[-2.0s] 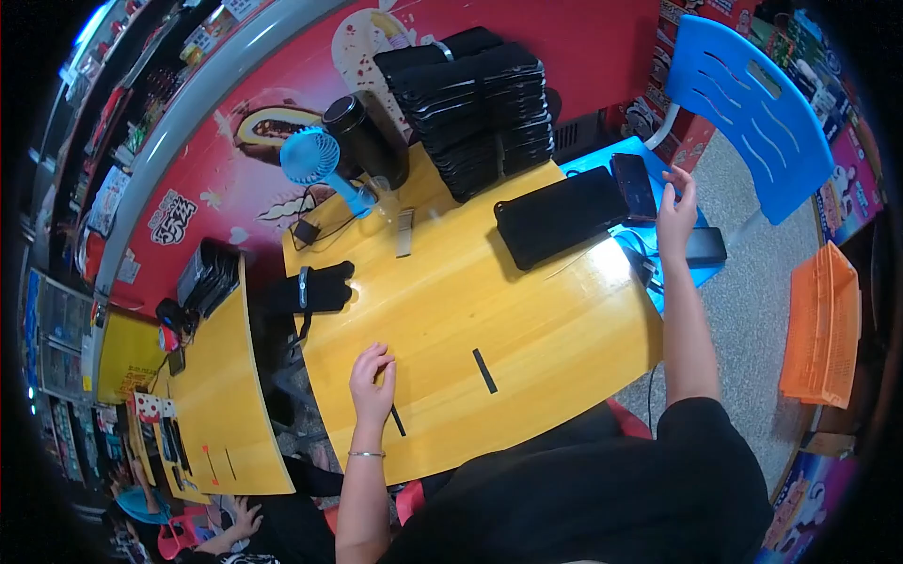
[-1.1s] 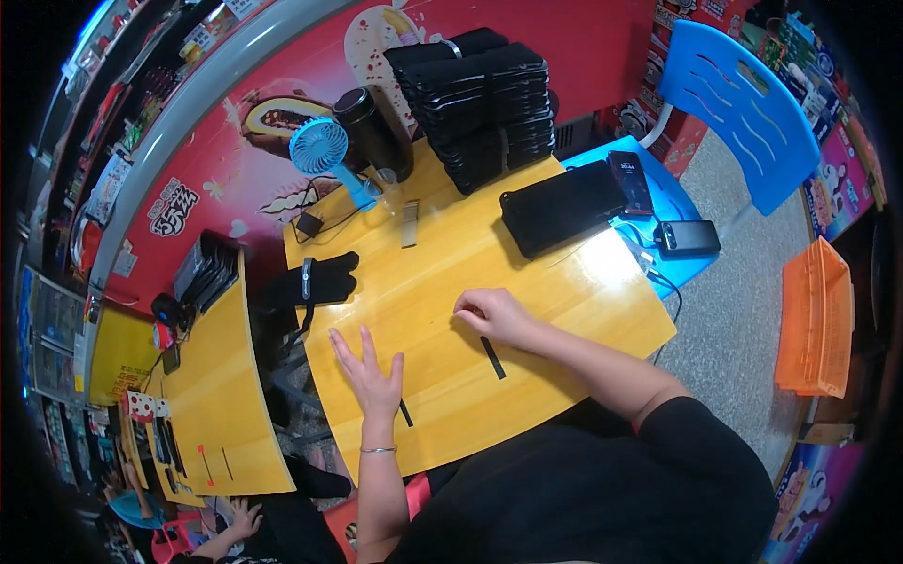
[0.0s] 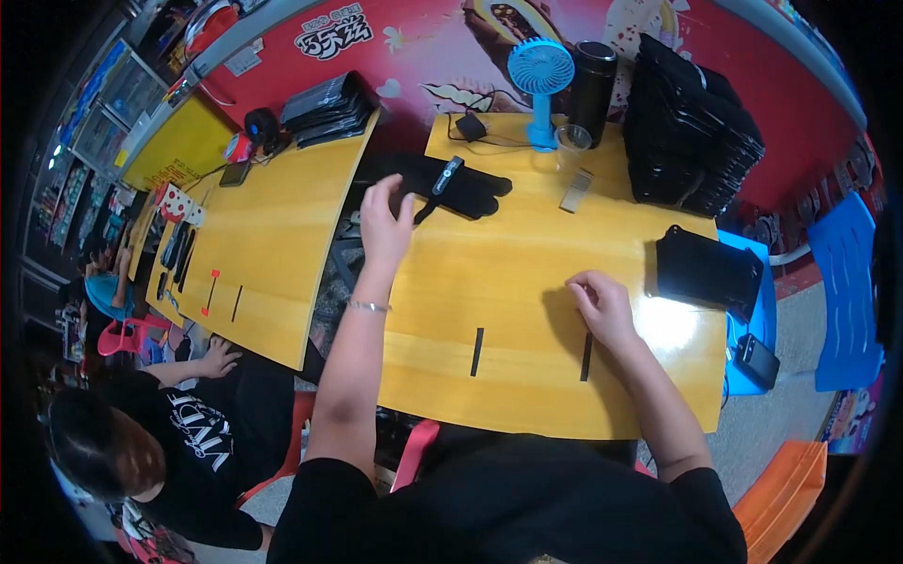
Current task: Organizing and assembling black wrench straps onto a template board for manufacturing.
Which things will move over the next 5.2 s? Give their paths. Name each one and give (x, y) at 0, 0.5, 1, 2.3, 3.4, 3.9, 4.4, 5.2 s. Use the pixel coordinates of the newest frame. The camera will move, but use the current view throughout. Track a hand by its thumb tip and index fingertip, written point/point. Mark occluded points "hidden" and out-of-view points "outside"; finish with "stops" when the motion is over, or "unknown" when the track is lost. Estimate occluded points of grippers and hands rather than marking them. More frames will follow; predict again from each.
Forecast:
stack of black hook-and-loop straps: hidden hidden (418, 183) (419, 271) (531, 351) (535, 386) (498, 322) (454, 324)
left hand: (414, 194)/(404, 178) (403, 177)/(385, 160) (410, 181)/(399, 173) (398, 289)/(394, 279) (490, 356)/(477, 320) (487, 380)/(519, 368) (473, 363)/(510, 342) (510, 353)/(503, 330)
right hand: (578, 282)/(578, 280) (457, 191)/(443, 171) (443, 189)/(447, 174) (434, 182)/(451, 164) (580, 367)/(578, 341) (591, 370)/(582, 350) (690, 326)/(692, 310) (603, 352)/(602, 347)

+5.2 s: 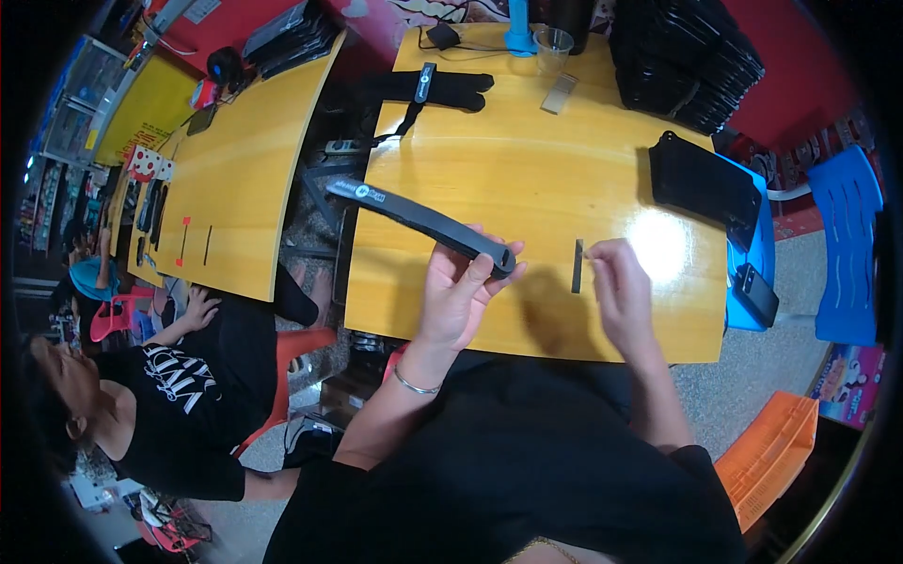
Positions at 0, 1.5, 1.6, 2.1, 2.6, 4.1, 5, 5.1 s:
stack of black hook-and-loop straps: (426, 221) (385, 292) (387, 299) (408, 217) (436, 195) (514, 299) (387, 271) (387, 258)
black strap with white logo: hidden hidden hidden hidden hidden (618, 192) (646, 129) (617, 98)
thin wooden pick: hidden (503, 271) (504, 275) (484, 253) (515, 254) (714, 106) (694, 70) (692, 66)
left hand: (492, 253)/(483, 228) (483, 258)/(449, 239) (487, 262)/(451, 242) (478, 249)/(468, 220) (514, 253)/(477, 198) (463, 380)/(489, 359) (400, 361)/(415, 333) (407, 352)/(418, 321)
right hand: (599, 258)/(598, 252) (530, 285)/(523, 272) (527, 286)/(517, 269) (524, 258)/(509, 241) (533, 256)/(522, 247) (682, 118)/(679, 124) (707, 69)/(704, 63) (679, 80)/(681, 74)

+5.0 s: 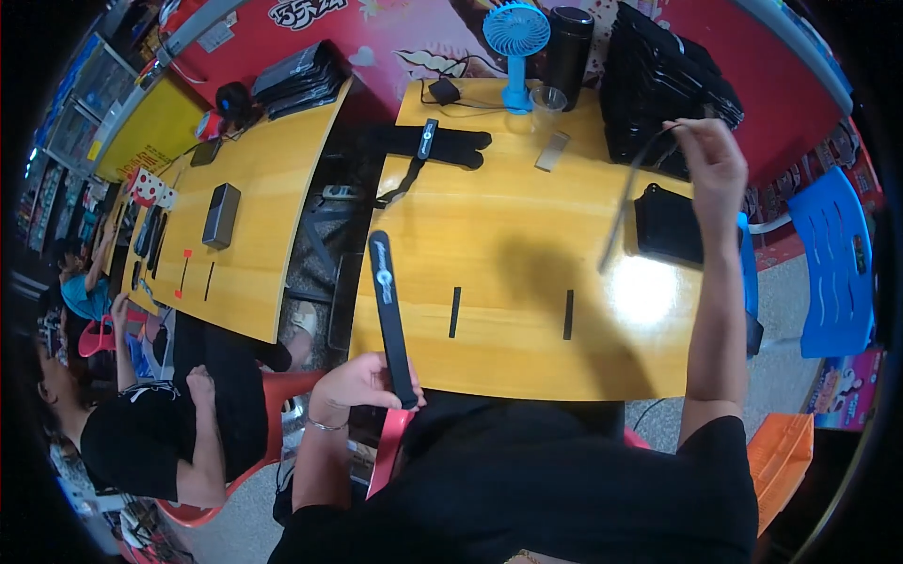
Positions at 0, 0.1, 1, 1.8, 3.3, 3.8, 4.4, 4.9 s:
stack of black hook-and-loop straps: (391, 321) (391, 310) (439, 279) (389, 256) (383, 343) (370, 304) (384, 266) (431, 258)
black strap with white logo: (628, 186) (602, 158) (610, 219) stops
thin wooden pick: (672, 126) (670, 123) hidden hidden (488, 305) (485, 302) (497, 295) (506, 297)
small flat grey-brown card: (552, 151) (552, 151) (553, 150) (503, 139) stops
left hand: (403, 405)/(416, 379) (410, 396)/(420, 368) (456, 367)/(470, 329) (443, 284)/(447, 251) (475, 295)/(447, 274) (466, 295)/(440, 267) (492, 298)/(471, 257) (500, 314)/(499, 281)
right hand: (683, 126)/(681, 120) (659, 137)/(661, 132) (560, 175)/(564, 156) (519, 217)/(500, 196) (498, 321)/(490, 283) (501, 311)/(488, 279) (507, 296)/(495, 275) (513, 321)/(506, 300)

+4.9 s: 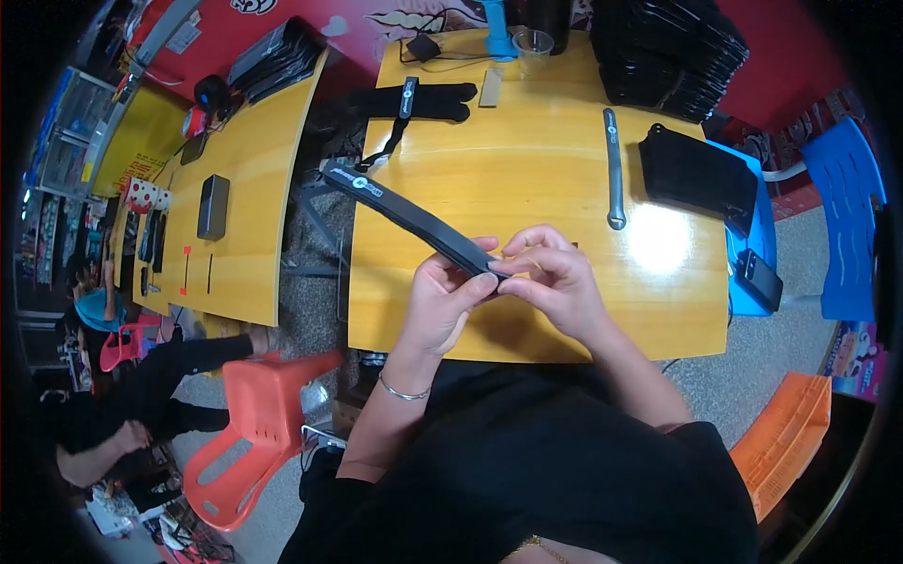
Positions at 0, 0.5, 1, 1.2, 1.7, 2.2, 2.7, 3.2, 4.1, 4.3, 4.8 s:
stack of black hook-and-loop straps: (416, 221) (435, 225) (487, 302) (430, 321) (390, 224) (397, 211) (404, 215) (402, 241) (395, 318) (390, 314) (364, 277)
black strap with white logo: hidden (497, 281) (589, 193) (646, 122) (564, 144) (568, 153) (586, 154) (591, 162) stops
thin wooden pick: (502, 257) (539, 262) (662, 190) (706, 160) (649, 178) (612, 191) (593, 200) (512, 276) (503, 272) (500, 268) hidden
left hand: (497, 276)/(494, 240) (495, 305)/(499, 269) (440, 379)/(450, 356) (412, 384)/(418, 365) (423, 309)/(446, 256) (457, 276)/(466, 234) (472, 271)/(483, 233) (488, 268)/(482, 231) (492, 268)/(472, 241) (486, 264)/(470, 239) (486, 264)/(464, 230)
right hand: (511, 283)/(502, 261) (520, 263)/(516, 264) (657, 107)/(646, 111) (710, 72)/(700, 67) (596, 182)/(596, 180) (621, 192)/(624, 178) (600, 200)/(599, 178) (525, 283)/(515, 244) (511, 277)/(509, 249) (510, 271)/(508, 238) (500, 267)/(490, 244)

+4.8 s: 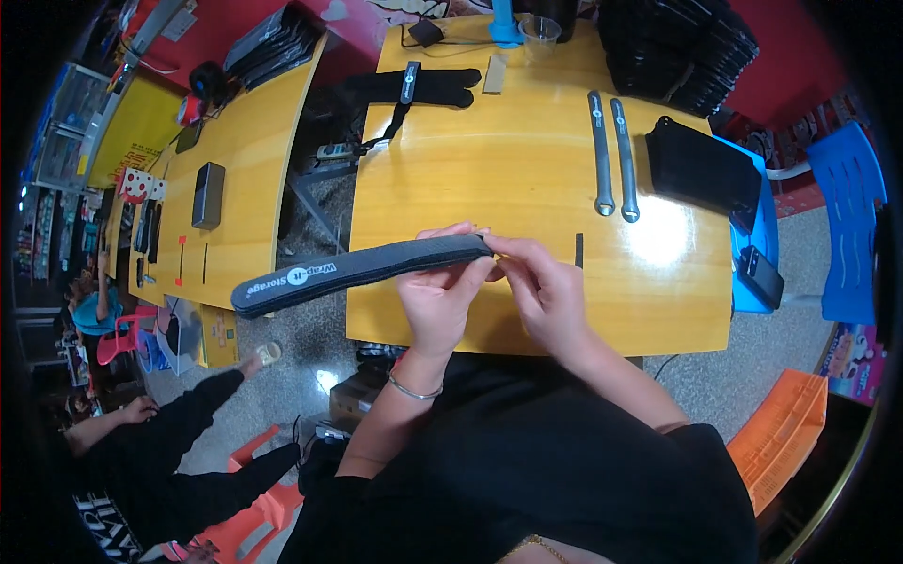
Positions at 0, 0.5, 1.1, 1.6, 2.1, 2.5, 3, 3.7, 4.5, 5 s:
stack of black hook-and-loop straps: (364, 266) (364, 239) (401, 220) (430, 222) (485, 233) (456, 310) (341, 270) (390, 252) (385, 289) (391, 307)
black strap with white logo: hidden hidden hidden (505, 279) (517, 257) (595, 203) (567, 125) (563, 136) stops
thin wooden pick: hidden hidden (508, 264) hidden hidden hidden (674, 165) (517, 270) (508, 268) (506, 268)
left hand: (491, 254)/(469, 219) (494, 254)/(474, 212) (485, 285)/(487, 244) (505, 287)/(507, 255) (496, 340)/(515, 316) (403, 369)/(416, 363) (407, 316)/(418, 281) (486, 259)/(471, 225) (494, 263)/(466, 235) (497, 265)/(475, 242)
right hand: (506, 258)/(497, 234) (513, 247)/(505, 236) (524, 263)/(520, 250) (523, 266)/(521, 261) (576, 225)/(574, 225) (706, 117)/(702, 116) (601, 140)/(601, 139) (528, 275)/(513, 227) (521, 268)/(517, 230) (509, 269)/(508, 233)

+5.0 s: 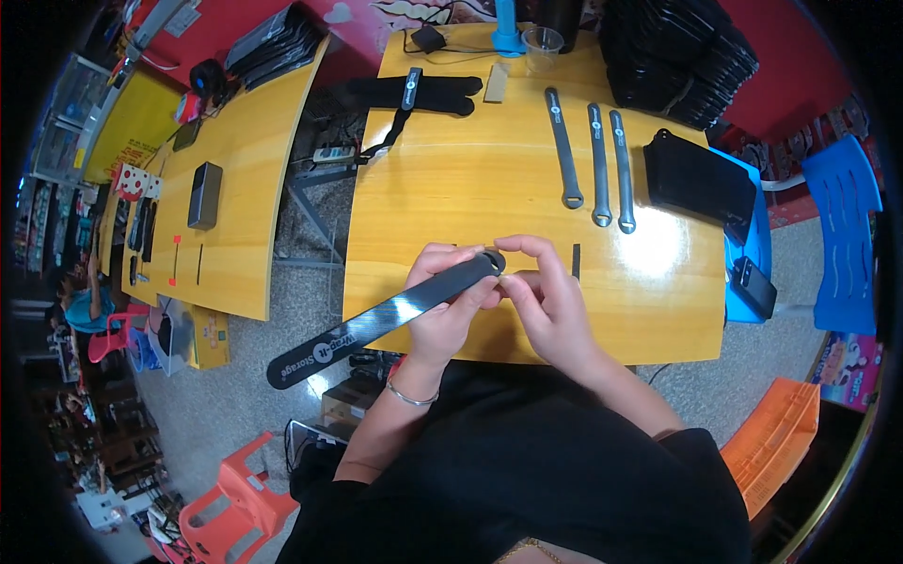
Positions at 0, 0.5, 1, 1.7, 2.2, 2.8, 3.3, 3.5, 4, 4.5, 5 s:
stack of black hook-and-loop straps: (389, 314) (376, 255) (395, 206) (418, 186) (465, 206) (499, 243) (521, 238) (493, 283) (344, 253) (357, 238) (383, 231)
black strap with white logo: hidden hidden hidden hidden hidden (499, 264) (512, 281) (542, 240) (572, 76) (530, 108) (532, 132)
thin wooden pick: (504, 278) hidden hidden hidden (527, 264) hidden hidden hidden hidden hidden (645, 173)
left hand: (495, 274)/(474, 252) (475, 276)/(459, 244) (498, 261)/(474, 213) (495, 260)/(495, 264) (494, 280)/(505, 276) (495, 325)/(505, 299) (492, 294)/(515, 273) (456, 329)/(478, 329) (342, 296)/(376, 295) (370, 275)/(399, 254) (398, 269)/(424, 245)
right hand: (507, 278)/(507, 243) (517, 272)/(505, 259) (512, 260)/(501, 250) (521, 251)/(512, 244) (513, 300)/(513, 246) (516, 290)/(506, 281) (521, 285)/(508, 273) (582, 201)/(570, 199) (591, 74)/(584, 56) (560, 134)/(542, 122) (572, 162)/(572, 145)

